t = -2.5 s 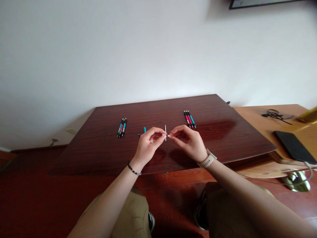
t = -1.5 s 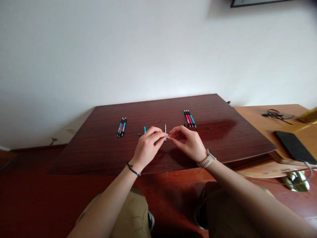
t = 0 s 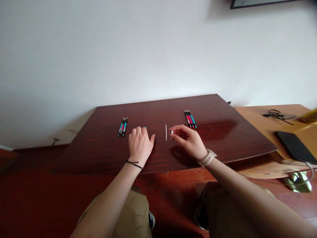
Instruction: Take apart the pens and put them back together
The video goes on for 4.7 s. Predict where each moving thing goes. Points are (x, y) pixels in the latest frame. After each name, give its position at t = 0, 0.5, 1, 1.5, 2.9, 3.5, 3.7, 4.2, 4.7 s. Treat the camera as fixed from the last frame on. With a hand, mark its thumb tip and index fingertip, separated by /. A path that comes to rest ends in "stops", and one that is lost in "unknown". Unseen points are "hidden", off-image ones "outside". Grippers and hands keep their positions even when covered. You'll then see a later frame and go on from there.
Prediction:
teal pen barrel: (146, 128) (151, 131) (169, 131) (174, 133) (176, 132) (175, 132) (175, 130) (179, 129) (185, 127)
small white pen plunger: (172, 133) (173, 131) (182, 123) (180, 125) (179, 126) hidden hidden hidden hidden
small metallic pen end cap: (140, 134) (140, 134) (140, 134) (140, 134) (140, 134) (140, 134) (140, 134) (140, 134) (147, 134)
left hand: (153, 135)/(148, 134) (148, 135)/(146, 138) (163, 136)/(164, 138) (168, 139)/(169, 140) (173, 139)/(173, 140) (173, 139)/(173, 140) (172, 138)/(173, 139) (167, 135)/(170, 136) (137, 133)/(140, 129)
right hand: (172, 136)/(171, 131) (173, 135)/(171, 130) (182, 124)/(183, 122) (182, 125)/(181, 122) (181, 128)/(178, 124) (178, 132)/(176, 124) (177, 131)/(176, 128) (182, 128)/(183, 120) (187, 121)/(188, 116)

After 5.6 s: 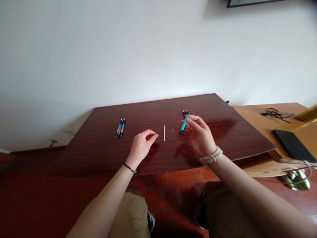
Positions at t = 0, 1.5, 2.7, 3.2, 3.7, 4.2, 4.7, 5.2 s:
teal pen barrel: (184, 126) (178, 129) (176, 130) (156, 125) (150, 128) (152, 128) (154, 128) (160, 131)
white ink refill: (164, 133) (164, 133) (164, 133) (164, 133) (164, 133) (160, 147) (165, 139) (177, 123)
small metallic pen end cap: (158, 135) (171, 139) (169, 138) hidden hidden hidden hidden hidden
left hand: (157, 135)/(157, 138) (172, 142)/(169, 140) (171, 140)/(167, 140) (148, 132)/(146, 132) (142, 134)/(140, 134) (144, 134)/(142, 134) (146, 133)/(144, 133) (151, 136)/(149, 136)
right hand: (187, 120)/(187, 118) (183, 123)/(185, 120) (180, 128)/(183, 123) (172, 132)/(171, 123) (161, 134)/(166, 132) (170, 144)/(171, 145) (168, 136)/(170, 138) (180, 120)/(184, 120)

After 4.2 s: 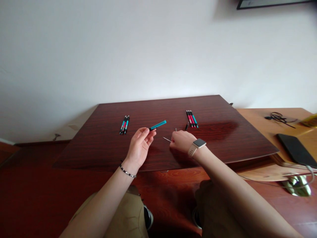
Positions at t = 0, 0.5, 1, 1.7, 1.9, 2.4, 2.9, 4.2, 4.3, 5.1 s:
teal pen barrel: (158, 125) (160, 124) (165, 128) (167, 127) stops
white ink refill: (169, 141) (175, 132) (189, 117) (182, 121) (182, 122) (181, 123) stops
left hand: (150, 130)/(148, 130) (152, 129)/(150, 129) (157, 132)/(154, 132) (159, 132)/(156, 132) stops
right hand: (174, 142)/(174, 143) (172, 133)/(174, 135) (187, 117)/(190, 118) (183, 117)/(175, 122) (183, 117)/(171, 122) (182, 116)/(171, 122) (181, 118)/(169, 126) (180, 118)/(172, 125) (180, 118)/(172, 125) (178, 120)/(167, 126)

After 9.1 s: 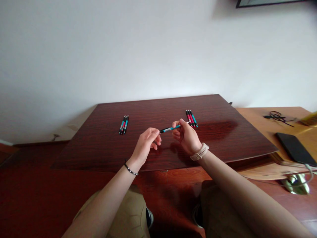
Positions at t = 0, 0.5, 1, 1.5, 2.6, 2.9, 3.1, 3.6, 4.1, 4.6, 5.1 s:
teal pen barrel: (170, 129) (169, 129) (170, 129) (168, 131) (169, 135) hidden hidden hidden hidden (155, 138) (155, 138)
white ink refill: (182, 125) (182, 125) (182, 125) (180, 126) (177, 128) (170, 134) (165, 129) (161, 130) (163, 131) (155, 128) (158, 128)
small metallic pen end cap: (159, 132) (159, 131) (160, 132) hidden hidden hidden hidden hidden hidden (155, 150) (153, 148)
small pen spring: hidden hidden hidden hidden hidden (176, 128) (176, 128) hidden hidden hidden (169, 125)
left hand: (160, 131)/(160, 135) (160, 131)/(161, 137) (161, 132)/(160, 137) (160, 131)/(163, 130) (167, 139)/(165, 138) (170, 140)/(171, 138) (165, 135)/(166, 141) (162, 134)/(164, 141) (163, 135)/(165, 143) (154, 129)/(160, 131) (157, 133)/(158, 131)
right hand: (180, 118)/(174, 127) (179, 119)/(174, 128) (179, 118)/(174, 127) (176, 120)/(169, 129) (173, 124)/(161, 124) (166, 133)/(156, 126) (165, 133)/(159, 123) (174, 131)/(172, 130) (173, 132)/(171, 133) (173, 136)/(169, 136) (171, 126)/(170, 124)

